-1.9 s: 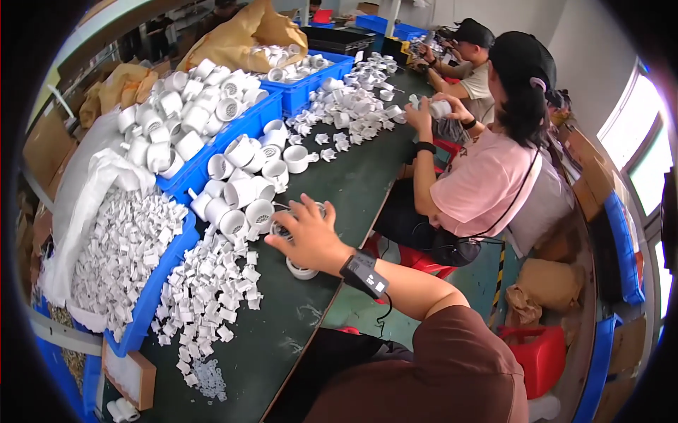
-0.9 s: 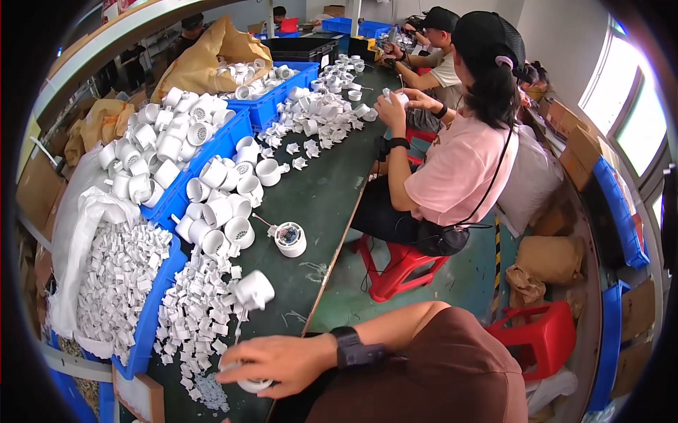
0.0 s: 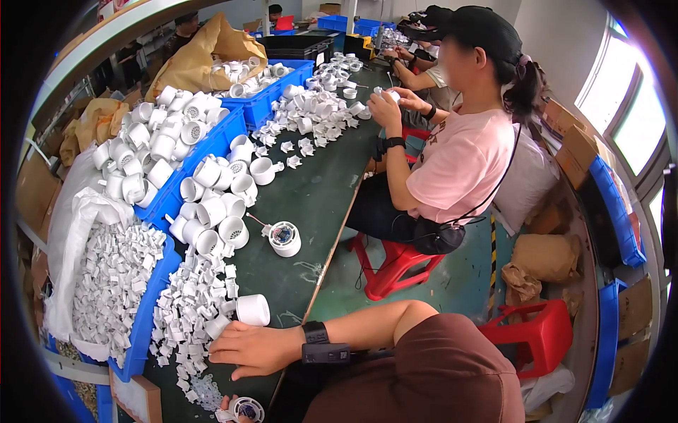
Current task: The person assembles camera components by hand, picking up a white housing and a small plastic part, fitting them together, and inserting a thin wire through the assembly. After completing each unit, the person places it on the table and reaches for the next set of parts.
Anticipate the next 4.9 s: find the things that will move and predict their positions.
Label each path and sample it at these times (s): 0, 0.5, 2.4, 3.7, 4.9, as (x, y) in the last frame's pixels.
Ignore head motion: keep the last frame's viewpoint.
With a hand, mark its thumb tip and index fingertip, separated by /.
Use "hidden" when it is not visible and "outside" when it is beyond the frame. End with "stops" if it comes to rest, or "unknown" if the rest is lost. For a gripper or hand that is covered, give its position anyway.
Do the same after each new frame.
white camera housing with wire: (247, 410) (248, 420) (264, 415) (258, 417) (258, 416)
left hand: (243, 415)/(223, 405) (249, 422)/(224, 415) (245, 413)/(240, 411) (238, 419)/(229, 413) (243, 421)/(233, 411)
right hand: (239, 381)/(215, 363) (230, 374)/(213, 358) (241, 391)/(236, 391) (255, 411)/(230, 406) (252, 413)/(231, 407)

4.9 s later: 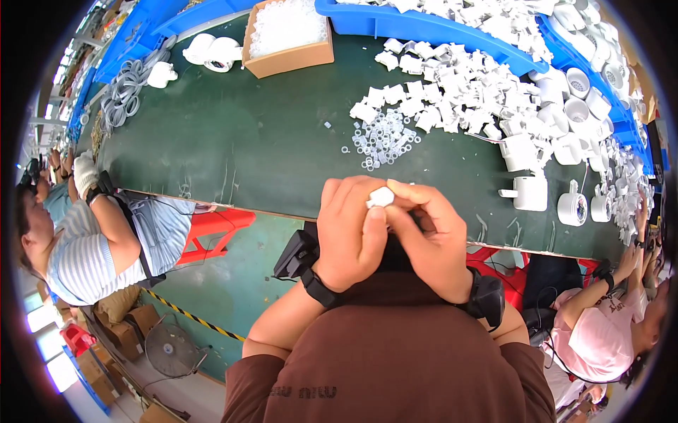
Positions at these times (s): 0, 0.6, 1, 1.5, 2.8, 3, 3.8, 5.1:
white camera housing with wire: (373, 215) (375, 222) (293, 175) (303, 180) (334, 191) (331, 186) (348, 218) (171, 73)
white camera housing with wire: (518, 152) (518, 152) (521, 148) (527, 162) (529, 162) (529, 162) (529, 162) (513, 152)
small white plastic cover: (381, 197) (368, 189) (292, 162) (307, 168) (355, 181) (353, 174) (367, 211) hidden
left hand: (379, 209)/(385, 188) (363, 198)/(374, 193) (295, 175)/(292, 157) (308, 180)/(303, 161) (357, 191)/(351, 178) (355, 188)/(349, 175) (367, 216)/(367, 199) (279, 153)/(249, 127)
right hand: (391, 215)/(393, 185) (395, 210)/(392, 196) (510, 159)/(530, 141) (516, 165)/(531, 138) (431, 158)/(430, 151) (418, 176)/(414, 166) (381, 210)/(376, 200) (494, 162)/(517, 135)

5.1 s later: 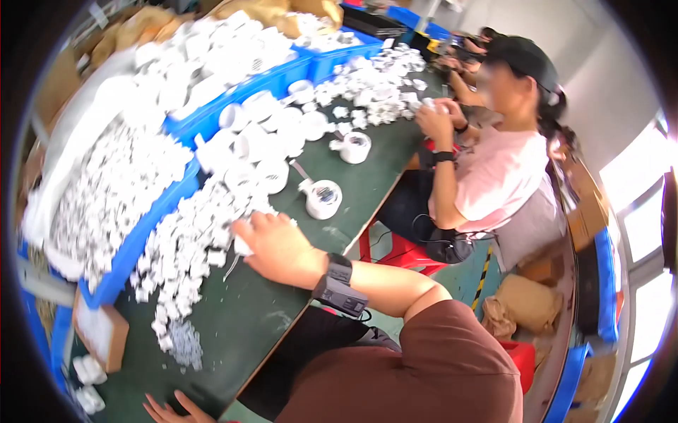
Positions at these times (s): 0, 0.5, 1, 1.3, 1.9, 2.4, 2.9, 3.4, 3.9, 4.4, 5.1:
white camera housing with wire: (247, 241) (277, 242) (211, 331) (208, 360) (219, 392) (217, 382) (219, 386) (221, 383) (230, 385) stops
left hand: (171, 392)/(146, 393) (190, 381)/(164, 374) (250, 361)/(201, 351) (230, 374)/(183, 364) (233, 398)/(195, 377) (241, 390)/(204, 369) (245, 394)/(207, 373) (238, 382)/(200, 367) (236, 376)/(216, 369) (230, 379)/(226, 369) (222, 377)/(231, 371)
right hand: (252, 256)/(240, 223) (265, 261)/(264, 217) (207, 354)/(193, 301) (206, 373)/(199, 339) (243, 398)/(204, 371) (249, 384)/(210, 357) (249, 389)/(220, 360) (253, 388)/(227, 361) (232, 372)/(218, 364) (236, 367)/(228, 367) (230, 258)/(219, 248)

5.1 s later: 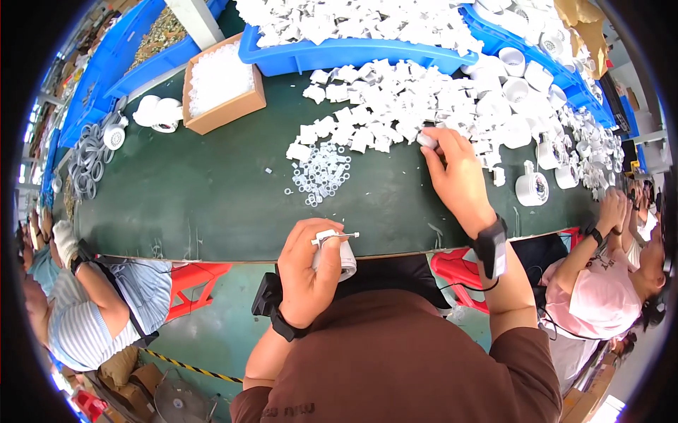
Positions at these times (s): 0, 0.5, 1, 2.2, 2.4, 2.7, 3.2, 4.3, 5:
white camera housing with wire: (337, 257) (313, 268) (306, 272) (305, 246) (301, 248) (299, 256) (303, 254) (307, 258) (152, 148)
small white plastic cover: (427, 140) (418, 164) (380, 200) (331, 230) (328, 232) (328, 237) (331, 232) (337, 241) (173, 177)
left hand: (329, 238)/(340, 239) (315, 246)/(328, 248) (318, 245)/(327, 244) (334, 244)/(332, 218) (335, 245)/(331, 222) (334, 247)/(326, 229) (335, 242)/(329, 225) (341, 246)/(332, 234) (198, 213)/(159, 205)
right hand: (428, 150)/(429, 134) (417, 166)/(416, 151) (404, 201)/(384, 187) (342, 248)/(337, 221) (342, 247)/(336, 219) (352, 233)/(341, 220) (358, 176)/(358, 171) (351, 235)/(337, 226) (470, 181)/(490, 160)

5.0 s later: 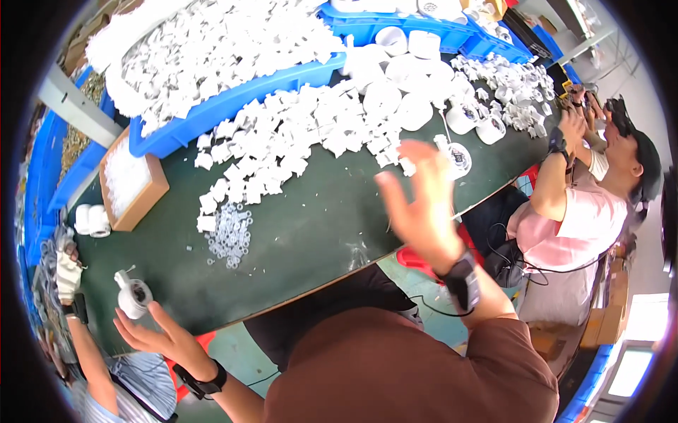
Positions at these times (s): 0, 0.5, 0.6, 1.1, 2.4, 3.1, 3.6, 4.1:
white camera housing with wire: (457, 161) (404, 187) (323, 244) (249, 283) (257, 296) (266, 307) (265, 309) (262, 303)
left hand: (152, 302)/(120, 306) (236, 294)/(236, 286) (263, 292)/(250, 269) (260, 293)/(233, 267) (249, 288)/(247, 276) (263, 298)/(262, 291) (262, 299)/(262, 294) (251, 293)/(251, 282)
right hand: (376, 186)/(388, 158) (397, 199)/(409, 159) (321, 267)/(322, 210) (254, 295)/(239, 270) (344, 169)/(359, 139) (364, 166)/(369, 139) (377, 140)/(382, 119) (369, 166)/(371, 156)

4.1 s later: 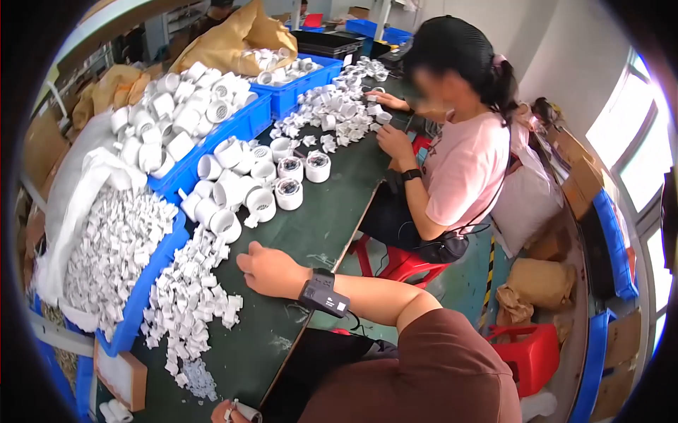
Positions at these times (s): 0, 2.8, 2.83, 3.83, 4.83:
white camera housing with wire: (246, 413) outside outside (232, 406) (247, 418)
small white plastic cover: hidden (228, 420) (230, 418) (232, 399) (237, 409)
left hand: (233, 411)/(230, 404) outside/(223, 413) (228, 422)/(223, 411) (236, 411)/(221, 398) (244, 412)/(231, 408)
right hand: (251, 276)/(248, 268) (238, 421)/(224, 417) (239, 418)/(225, 414) (245, 405)/(225, 395) (243, 398)/(236, 398)

